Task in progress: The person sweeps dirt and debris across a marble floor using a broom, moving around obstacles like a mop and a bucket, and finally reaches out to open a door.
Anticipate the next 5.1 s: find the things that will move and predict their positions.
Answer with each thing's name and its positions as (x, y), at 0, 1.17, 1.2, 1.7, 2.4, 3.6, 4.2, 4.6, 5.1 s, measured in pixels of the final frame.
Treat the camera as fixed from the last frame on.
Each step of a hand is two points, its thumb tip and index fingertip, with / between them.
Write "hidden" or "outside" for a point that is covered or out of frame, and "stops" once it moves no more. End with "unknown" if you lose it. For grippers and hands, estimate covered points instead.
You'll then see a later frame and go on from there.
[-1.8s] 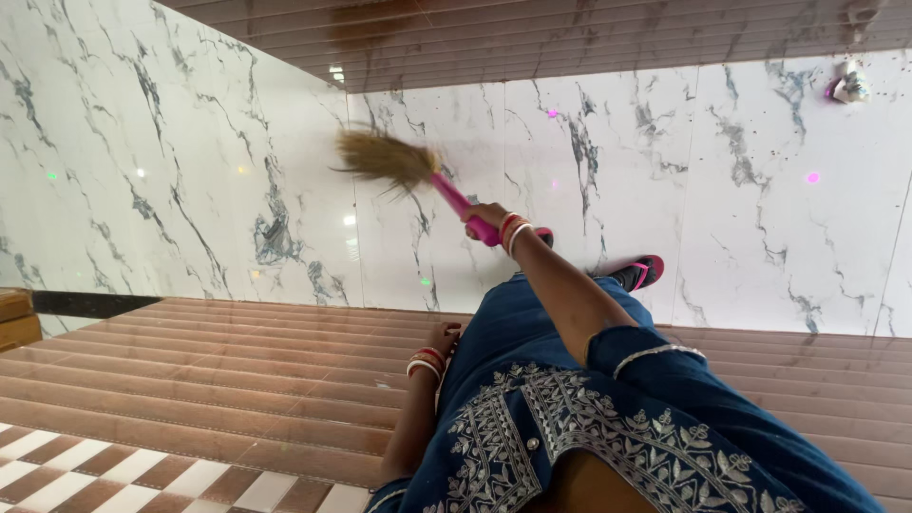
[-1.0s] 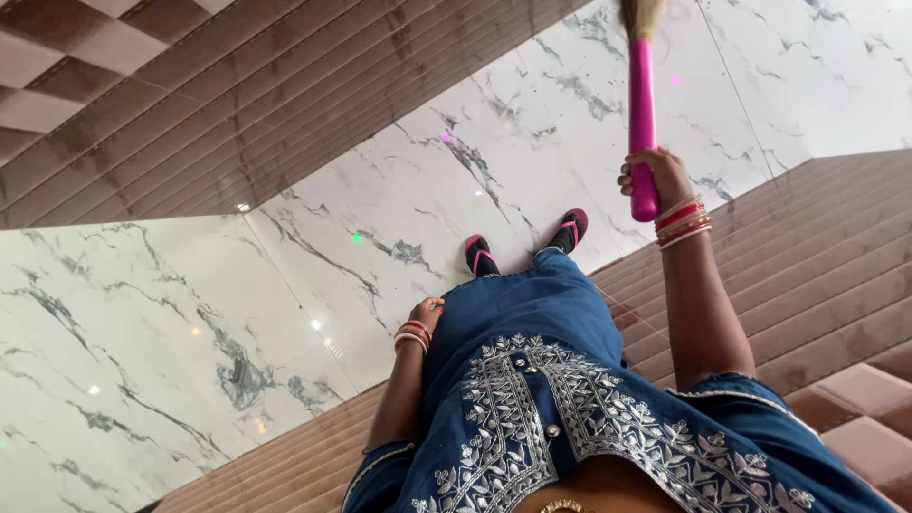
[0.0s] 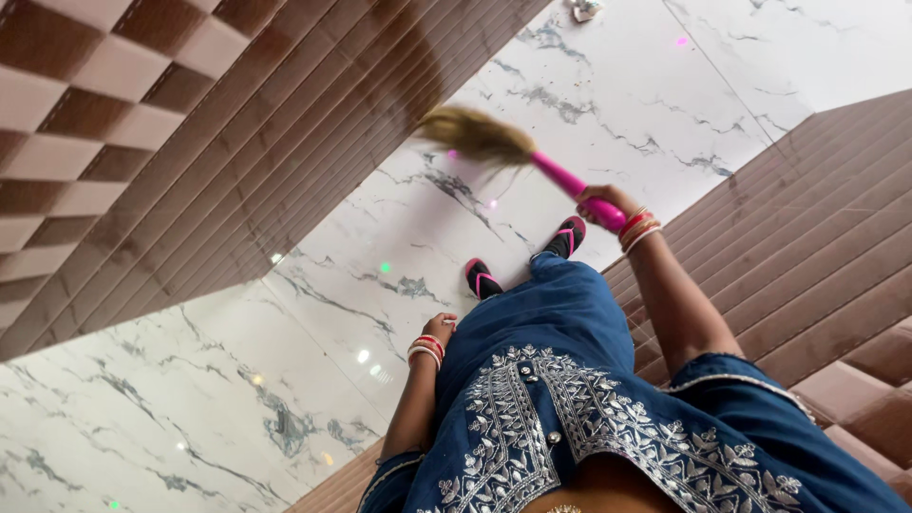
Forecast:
grass broom with pink handle: (534, 157) (701, 122) (717, 110) outside (838, 58) outside outside outside outside
crumpled white paper scrap: (584, 10) hidden hidden hidden hidden outside outside stops
left hand: (454, 318)/(459, 311) (554, 241)/(559, 237) (554, 242)/(558, 238) (566, 238)/(571, 235) (565, 180)/(571, 176) (627, 43)/(627, 45) outside/(690, 1) (724, 2)/(721, 0) outside
right hand: (581, 195)/(579, 201) (758, 158)/(743, 156) (773, 149)/(759, 143) (800, 115)/(811, 73) (826, 126)/(838, 114) outside outside outside outside

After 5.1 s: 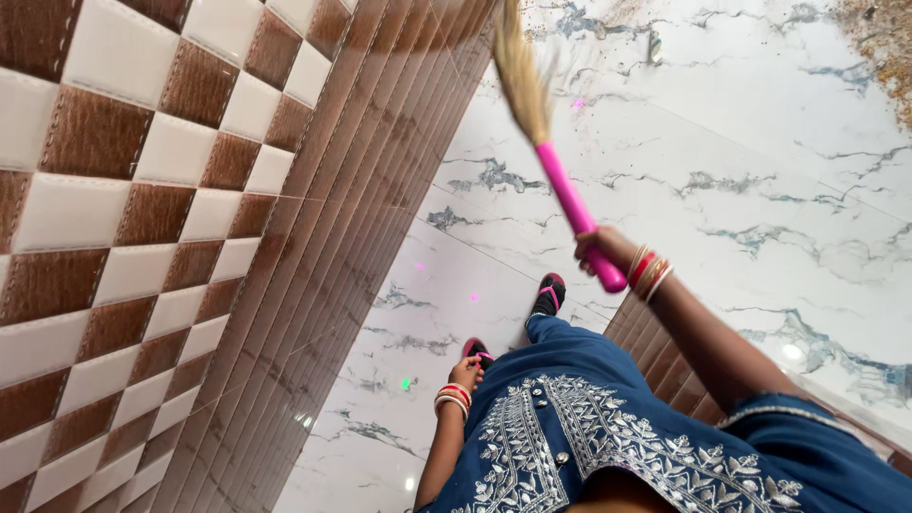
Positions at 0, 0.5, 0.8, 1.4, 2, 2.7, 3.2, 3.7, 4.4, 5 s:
grass broom with pink handle: (543, 147) (495, 199) (585, 46) (538, 233) (684, 78) (492, 346) (655, 296) (497, 316) (628, 9) (595, 24)
left hand: (482, 359)/(485, 353) (494, 343)/(497, 337) (495, 372)/(497, 366) (508, 334)/(509, 327) (506, 351)/(508, 344) (509, 392)/(513, 384) (472, 452)/(476, 443) (475, 414)/(478, 404) (508, 286)/(511, 278) (516, 197)/(519, 190)
right hand: (576, 244)/(577, 243) (542, 224)/(538, 228) (594, 115)/(594, 114) (611, 289)/(597, 290) (682, 165)/(682, 164) (541, 376)/(541, 378) (656, 353)/(655, 350) (544, 383)/(545, 373) (618, 96)/(616, 86) (599, 105)/(595, 101)

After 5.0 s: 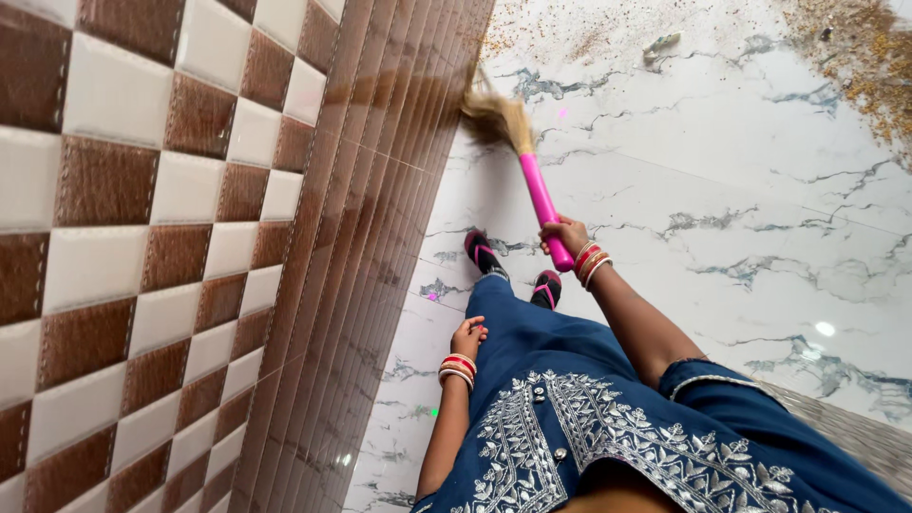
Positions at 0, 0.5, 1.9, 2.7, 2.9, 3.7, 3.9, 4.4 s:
grass broom with pink handle: (527, 157) (518, 108) outside outside outside (680, 89) outside outside
left hand: (481, 320)/(484, 310) (457, 231)/(461, 224) (430, 132)/(437, 133) (449, 130)/(457, 131) (435, 135)/(442, 135) (454, 146)/(462, 147) (438, 150)/(445, 149) (448, 168)/(456, 168)
right hand: (544, 232)/(542, 223) (553, 184)/(548, 173) outside (531, 27)/(527, 37) outside (616, 99)/(614, 107) (604, 25)/(602, 34) (611, 42)/(612, 52)

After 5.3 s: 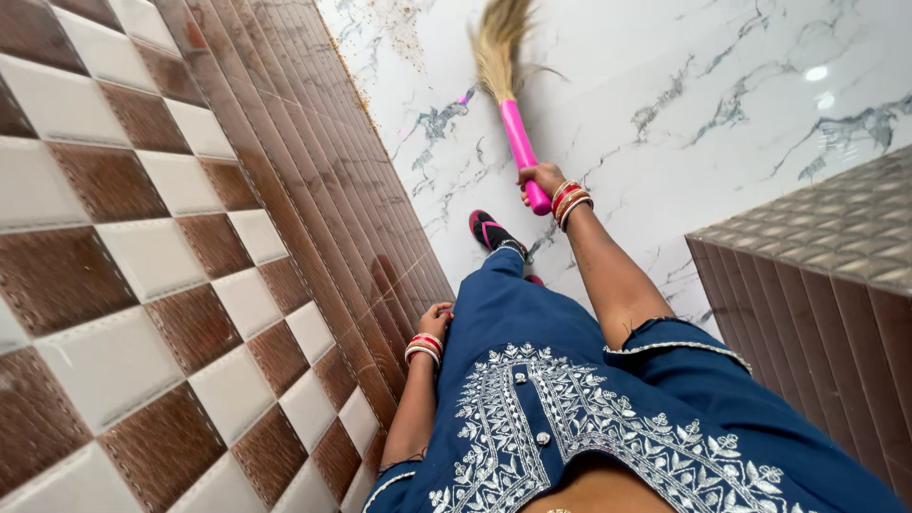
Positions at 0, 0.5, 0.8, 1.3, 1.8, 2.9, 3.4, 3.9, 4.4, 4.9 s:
grass broom with pink handle: (507, 103) (486, 82) (373, 34) outside (417, 22) (438, 40) outside outside outside outside
left hand: (451, 305)/(455, 297) (449, 249)/(453, 243) (440, 254)/(442, 246) (498, 187)/(496, 183) (541, 146)/(537, 141) (606, 82)/(598, 81) outside outside (585, 10)/(580, 11) outside
right hand: (520, 181)/(522, 180) (470, 148)/(472, 151) (416, 94)/(418, 100) outside outside/(477, 3) outside outside outside outside outside

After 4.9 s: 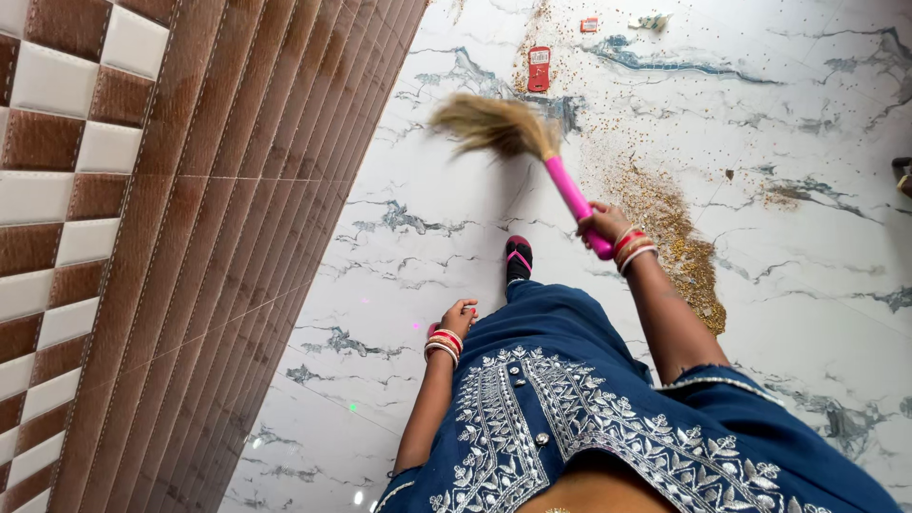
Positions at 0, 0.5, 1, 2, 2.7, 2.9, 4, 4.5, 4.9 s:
grass broom with pink handle: (551, 160) (485, 112) (460, 10) outside (577, 82) (587, 222) (550, 59) outside (596, 97)
flat red packet: (539, 68) (539, 68) (539, 68) (539, 68) (539, 68) (539, 68) (539, 68) outside outside
left hand: (476, 305)/(480, 297) (434, 312)/(435, 300) (393, 222)/(397, 213) (322, 99)/(333, 97) (357, 127)/(366, 126) (363, 138)/(375, 137) (362, 52)/(368, 58) (358, 44)/(366, 48) (375, 56)/(382, 61)
right hand: (581, 228)/(580, 207) (537, 200)/(537, 165) (479, 71)/(483, 62) (436, 21)/outside (481, 151)/(515, 150) (494, 222)/(506, 225) (454, 61)/(460, 66) (444, 10)/(446, 15) (469, 122)/(499, 131)

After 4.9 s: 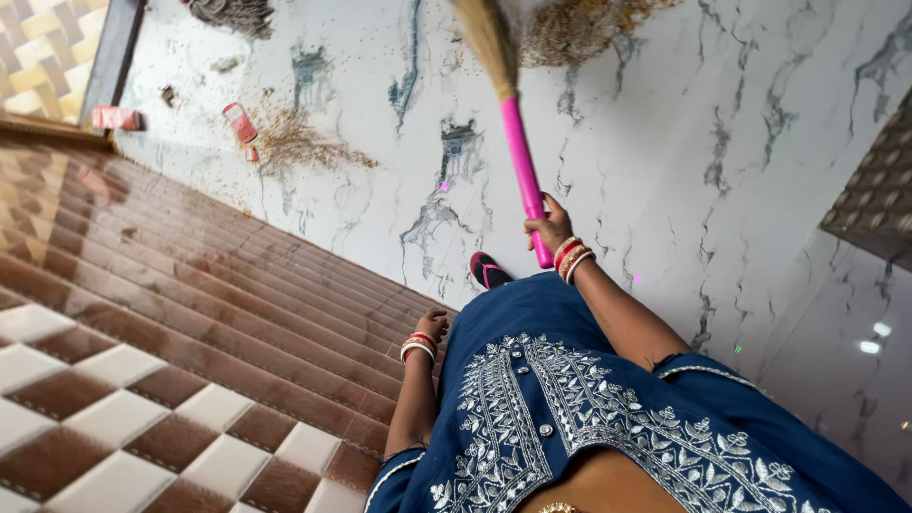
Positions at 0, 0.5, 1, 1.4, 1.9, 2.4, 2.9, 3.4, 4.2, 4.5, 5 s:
grass broom with pink handle: (509, 100) (604, 184) (472, 118) (727, 120) (543, 77) outside (676, 38) outside (591, 8) outside (700, 43)
brown dirt and grain debris: (584, 29) (584, 29) (584, 29) (584, 29) (584, 29) (584, 29) outside outside (421, 21) (344, 73) (344, 73)
left hand: (448, 313)/(449, 307) (473, 297)/(475, 291) (449, 305)/(449, 299) (471, 298)/(472, 293) (535, 260)/(534, 256) (556, 248)/(554, 244) (583, 236)/(580, 232) (583, 231)/(581, 228) (592, 224)/(590, 220) (580, 221)/(576, 217) (539, 227)/(539, 224)
right hand: (527, 225)/(531, 195) (575, 252)/(577, 250) (511, 226)/(524, 185) (675, 179)/(678, 179) (574, 156)/(565, 145) (766, 110)/(776, 95) (687, 133)/(681, 120) (725, 93)/(728, 63) (635, 86)/(621, 70) (633, 87)/(633, 51) (687, 129)/(690, 122)

